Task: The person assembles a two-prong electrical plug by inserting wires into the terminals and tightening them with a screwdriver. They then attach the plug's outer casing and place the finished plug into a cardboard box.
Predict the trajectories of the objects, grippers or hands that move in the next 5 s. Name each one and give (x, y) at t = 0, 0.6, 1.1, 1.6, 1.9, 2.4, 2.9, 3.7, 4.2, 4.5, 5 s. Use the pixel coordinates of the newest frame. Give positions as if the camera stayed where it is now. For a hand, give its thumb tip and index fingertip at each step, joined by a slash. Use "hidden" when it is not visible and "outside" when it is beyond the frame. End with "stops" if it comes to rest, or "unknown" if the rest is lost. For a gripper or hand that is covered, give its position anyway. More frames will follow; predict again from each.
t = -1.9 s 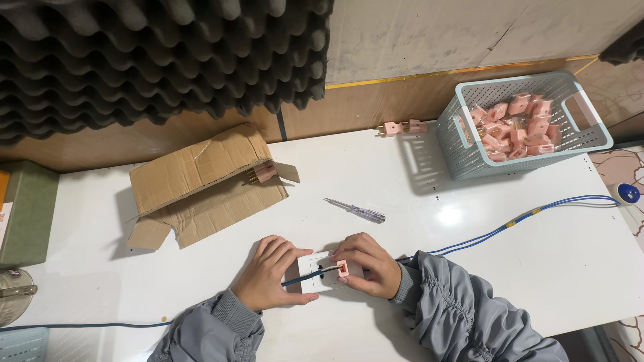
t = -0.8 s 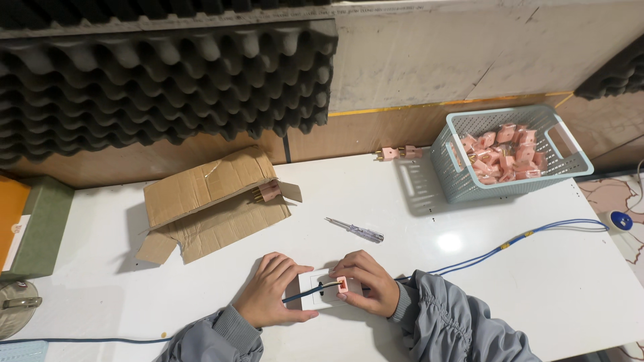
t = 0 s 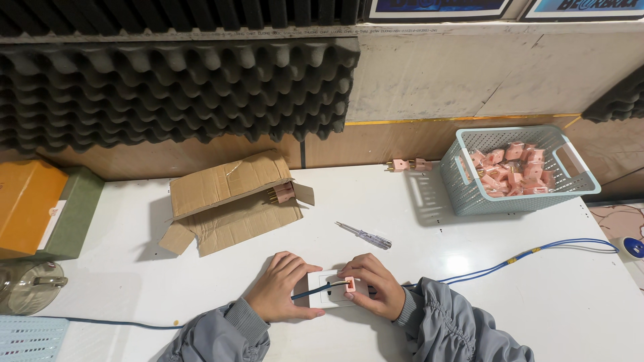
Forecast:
white socket box: (328, 289) (327, 287) (330, 286) (330, 286) (332, 285) (337, 286) (339, 285) (410, 214) stops
pink two-prong plug on a blue cable: (350, 285) (350, 283) (350, 280) (351, 281) (353, 286) (354, 284) (333, 268) (338, 263) (342, 264) (347, 264) (338, 268)
left hand: (323, 314)/(320, 271) (336, 313)/(327, 261) (334, 305)/(329, 267) (333, 306)/(328, 268) (332, 306)/(328, 268) (339, 314)/(334, 287) (311, 284)/(310, 282) (317, 276)/(319, 273) (319, 277)/(321, 271) (317, 275)/(318, 268) (305, 278)/(310, 262)
right hand: (347, 292)/(340, 276) (346, 296)/(343, 274) (345, 289)/(344, 273) (346, 288)/(345, 274) (348, 292)/(347, 277) (353, 298)/(347, 273) (345, 305)/(346, 262) (412, 231)/(431, 205) (343, 283)/(345, 244) (347, 273)/(346, 254) (341, 278)/(340, 258)

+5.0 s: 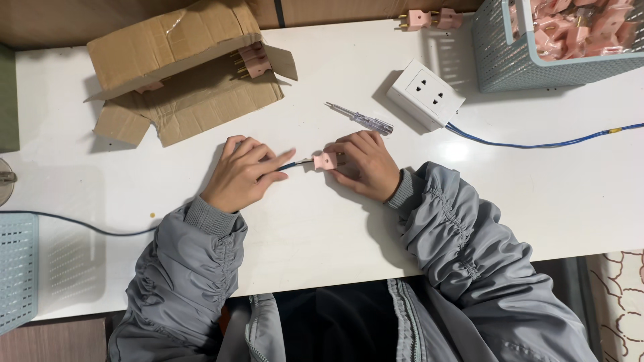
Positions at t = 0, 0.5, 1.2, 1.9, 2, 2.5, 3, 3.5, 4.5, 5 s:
clear-handled screwdriver: (360, 119) (360, 119) (360, 119) (376, 160) (362, 164) (357, 164) (331, 158) (323, 164) (331, 165) (337, 162)
left hand: (286, 173)/(292, 154) (322, 165)/(325, 149) (324, 173)/(320, 166) (317, 171)/(314, 170) (313, 165)/(314, 166) (309, 163)/(314, 162) (314, 168)/(315, 169) (320, 180)/(319, 174) stops
right hand: (329, 172)/(329, 150) (335, 171)/(334, 152) (357, 136)/(359, 113) (381, 167)/(387, 154) (372, 169)/(374, 152) (366, 171)/(372, 160) (348, 169)/(354, 156) (344, 169)/(342, 153) (347, 176)/(343, 157) (356, 169)/(352, 145)

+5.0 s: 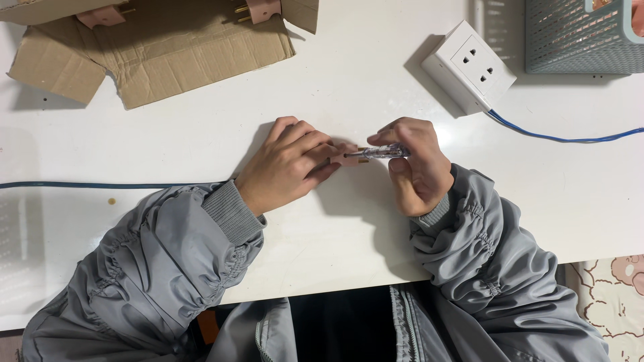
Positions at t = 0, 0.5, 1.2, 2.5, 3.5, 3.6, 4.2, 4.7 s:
pink two-prong plug on a blue cable: (346, 155) (346, 155) (343, 157) (350, 144) (348, 169) (348, 169) (348, 154) (319, 119)
clear-handled screwdriver: (378, 152) (378, 155) (399, 97) (387, 106) stops
pink plug cover: hidden hidden hidden (350, 138) (325, 132) stops
left hand: (339, 165)/(332, 158) (336, 164)/(332, 157) (336, 168)/(342, 130) (329, 162)/(338, 118) (323, 168)/(316, 151) (317, 170)/(311, 152) (314, 161)/(316, 156) (279, 128)/(278, 121)
right hand: (395, 161)/(397, 130) (390, 163)/(396, 132) (407, 108)/(415, 92) (360, 161)/(366, 134) (374, 163)/(380, 136) (360, 189)/(369, 150) (360, 164)/(358, 157) (369, 165)/(366, 156)

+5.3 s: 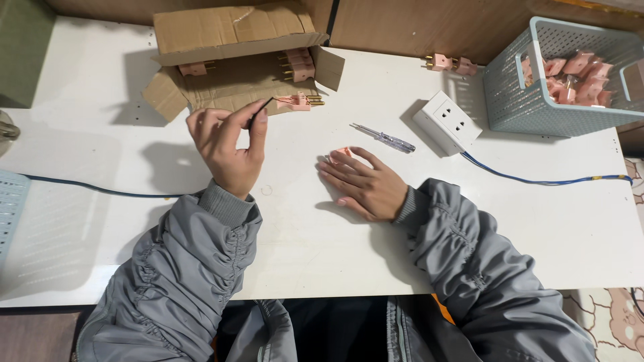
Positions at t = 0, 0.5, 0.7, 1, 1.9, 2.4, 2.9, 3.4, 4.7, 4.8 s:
pink two-prong plug on a blue cable: (301, 103) (308, 111) (304, 108) (323, 135) (349, 170) (374, 160) (349, 166) (353, 169) stops
clear-handled screwdriver: (384, 138) (384, 138) (384, 138) (384, 138) (384, 138) (384, 138) (384, 138) (394, 124) (393, 161) (394, 162)
pink plug cover: (341, 154) (346, 145) (347, 143) (350, 138) (358, 134) stops
left hand: (261, 109)/(258, 101) (272, 116)/(269, 105) (268, 114)/(267, 104) (294, 133)/(295, 125) (390, 245)/(381, 252) unknown
right hand: (336, 202)/(319, 172) (329, 178)/(311, 150) (347, 173)/(333, 154) (365, 158)/(357, 138) (357, 184)/(356, 160) (373, 178)/(372, 154) (388, 139)/(393, 119) (394, 134)/(395, 128) (397, 172)/(410, 160) (397, 173)/(411, 161)

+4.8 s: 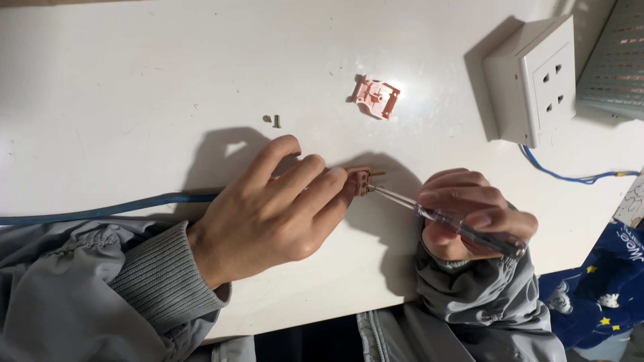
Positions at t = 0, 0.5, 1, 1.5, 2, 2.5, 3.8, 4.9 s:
pink two-prong plug on a blue cable: (358, 182) (357, 182) (360, 179) (359, 183) (361, 183) (361, 182) (358, 185) (334, 213)
clear-handled screwdriver: (447, 219) (442, 228) (428, 242) (394, 275) (398, 284) (415, 259) (420, 253) (459, 128)
small pink clamp piece: (362, 182) (360, 183) (363, 181) hidden hidden hidden hidden (342, 213)
left hand: (339, 183)/(331, 191) (336, 178)/(328, 187) (329, 181)/(312, 202) (335, 186)/(309, 204) (324, 185)/(312, 205) (322, 185)/(316, 201) (323, 185)/(313, 205) (321, 230)/(324, 239)
right hand: (439, 229)/(477, 223) (439, 226)/(477, 225) (419, 238)/(496, 254) (420, 267)/(473, 271) (462, 280)/(500, 273) (494, 267)/(530, 250) (485, 252)/(552, 240) (347, 236)/(353, 202)

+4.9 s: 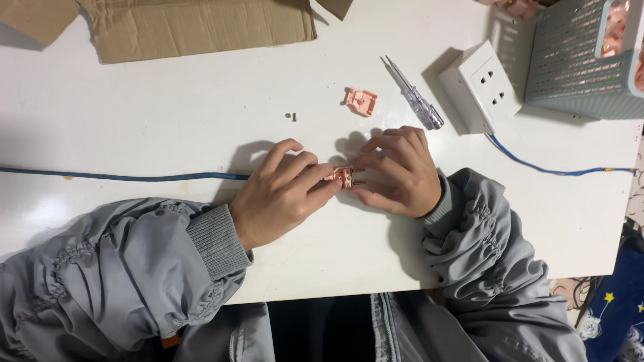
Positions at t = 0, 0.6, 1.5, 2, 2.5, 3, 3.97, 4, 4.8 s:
pink two-prong plug on a blue cable: (342, 177) (340, 178) (339, 166) stops
clear-handled screwdriver: (414, 95) (414, 95) (445, 86) (401, 140) (403, 157) (400, 157) (388, 160) (386, 161) (373, 154)
small pink clamp piece: (348, 177) (382, 125) (386, 109) stops
left hand: (331, 173)/(334, 181) (333, 173)/(328, 181) (326, 160)/(330, 167) (323, 157)/(332, 161) (326, 156)/(330, 158) (327, 154)/(324, 162) (325, 154)/(324, 163) (326, 155)/(324, 163) (319, 163)/(327, 167)
right hand: (352, 189)/(354, 162) (383, 133)/(391, 119) (448, 106)/(459, 99) (445, 140)/(449, 124) (425, 168)/(431, 159) (418, 172)/(429, 157) (395, 177)/(415, 162) (392, 180)/(407, 166) (409, 173)/(422, 156)

